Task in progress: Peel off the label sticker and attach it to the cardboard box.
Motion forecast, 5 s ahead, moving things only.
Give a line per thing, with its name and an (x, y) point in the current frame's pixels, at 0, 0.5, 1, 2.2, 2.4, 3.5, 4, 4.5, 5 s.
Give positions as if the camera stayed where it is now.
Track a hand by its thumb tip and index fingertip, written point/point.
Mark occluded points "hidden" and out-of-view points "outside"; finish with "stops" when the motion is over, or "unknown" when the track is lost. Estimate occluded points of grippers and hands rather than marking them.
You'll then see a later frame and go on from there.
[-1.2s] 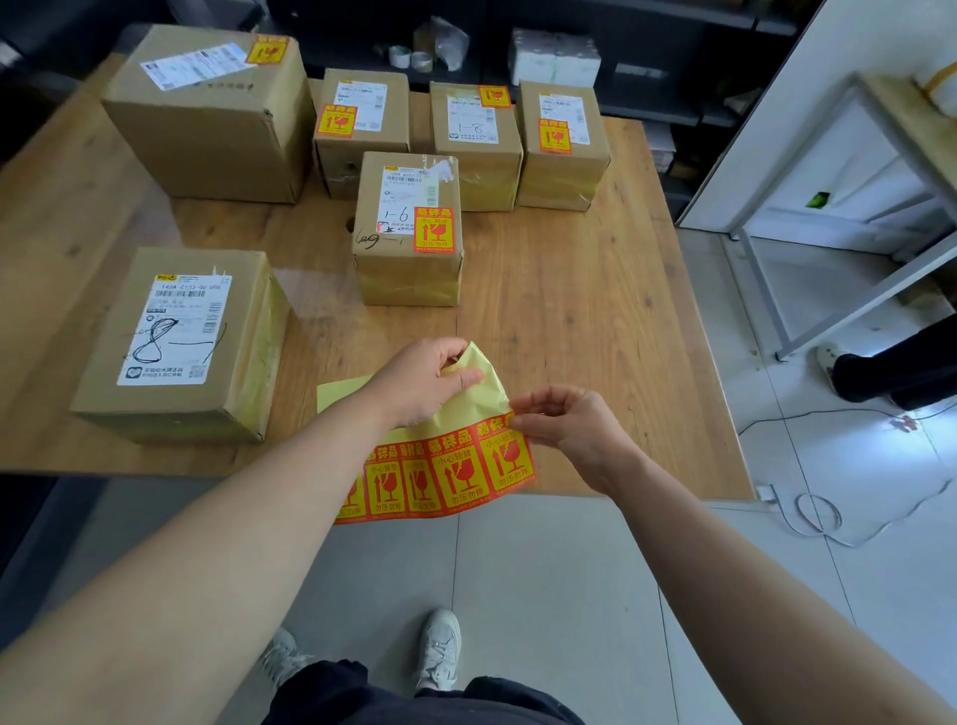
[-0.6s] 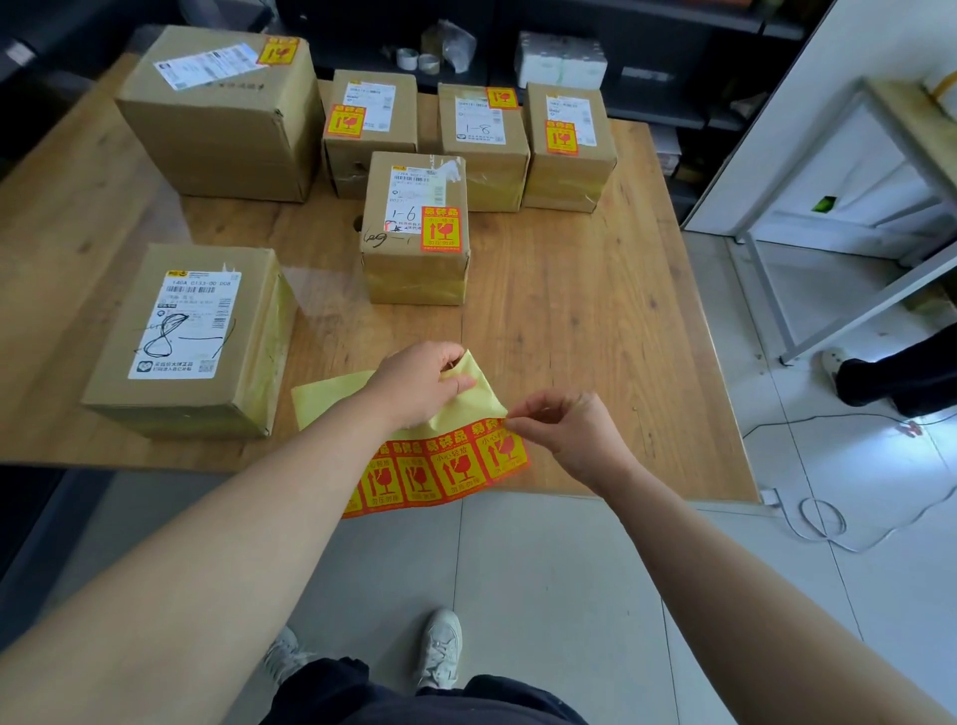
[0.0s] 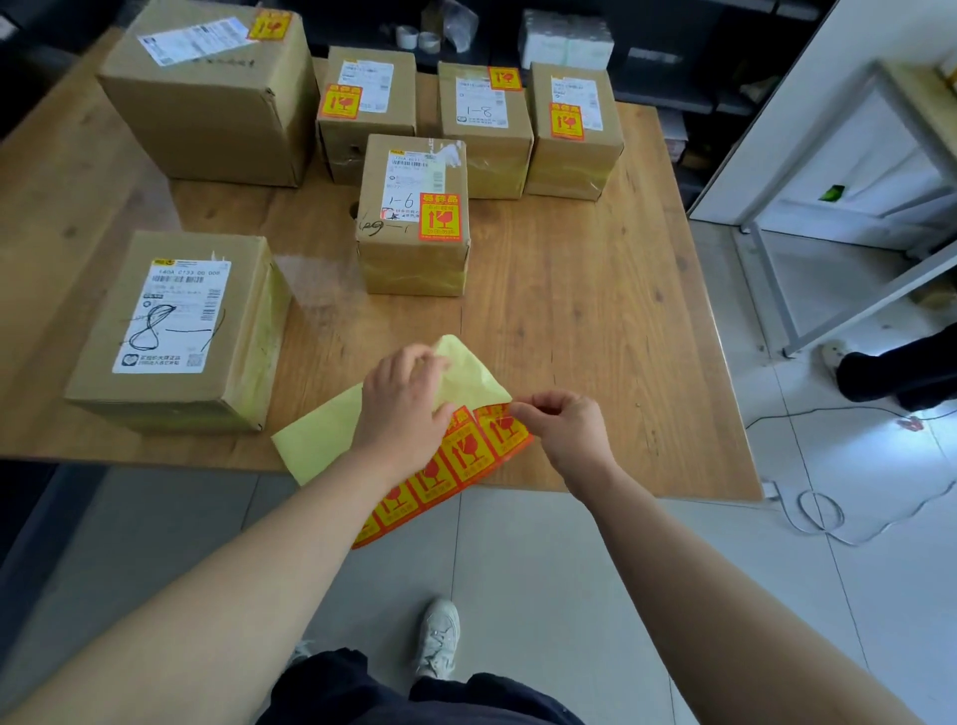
yellow sticker backing sheet: (404, 439) (413, 428) (426, 428) stops
red and yellow fragile sticker: (504, 428) (521, 414) (461, 358) (213, 245) (179, 288) (120, 361) (123, 363) (119, 361) (115, 364)
left hand: (452, 403)/(444, 363) (449, 439)/(454, 393) (431, 352)/(431, 353) (189, 236)/(180, 256) (159, 279)/(137, 301) (105, 343)/(69, 366) (106, 368)/(111, 329) (88, 358)/(94, 305) (93, 360)/(104, 307)
right hand: (511, 404)/(512, 410) (541, 391)/(545, 393) (487, 321)/(485, 329) (233, 251)/(251, 278) (202, 297)/(215, 321) (145, 349)/(160, 371) (147, 364)/(153, 331) (127, 384)/(154, 345) (121, 381)/(125, 326)

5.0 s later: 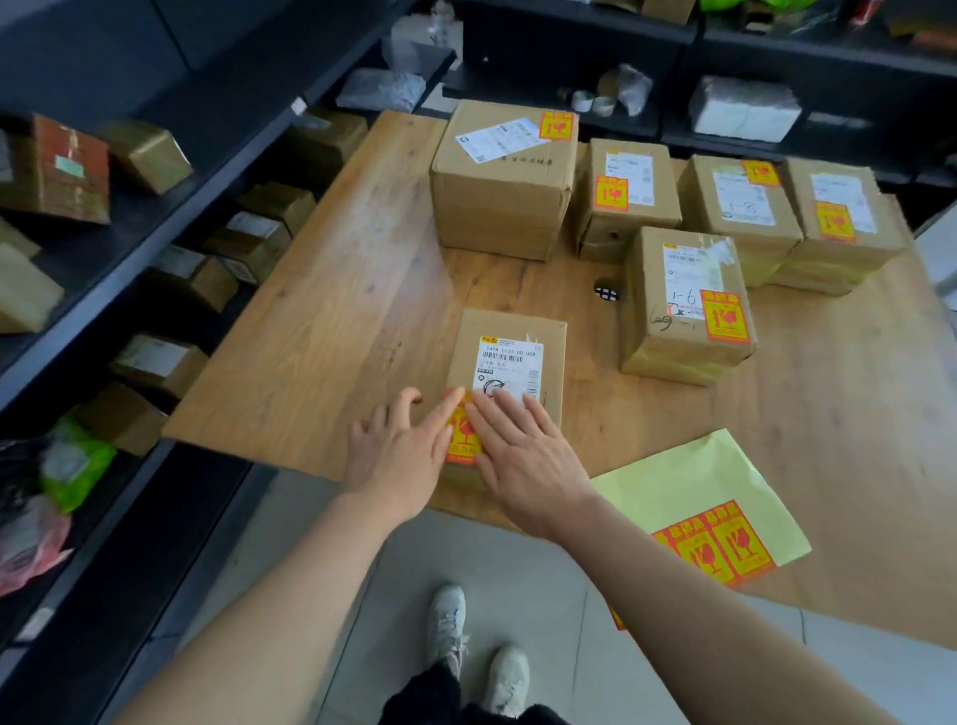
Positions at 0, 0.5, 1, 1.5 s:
red and yellow fragile sticker: (464, 431) (465, 427) (454, 293) (457, 296)
cardboard box marked 8: (507, 389) (504, 400) (488, 284) (488, 282)
left hand: (446, 424)/(457, 379) (442, 415)/(447, 428) (435, 280)/(427, 300) (442, 281)/(431, 299)
right hand: (475, 449)/(471, 397) (525, 431)/(539, 421) (512, 296)/(522, 305) (508, 294)/(521, 298)

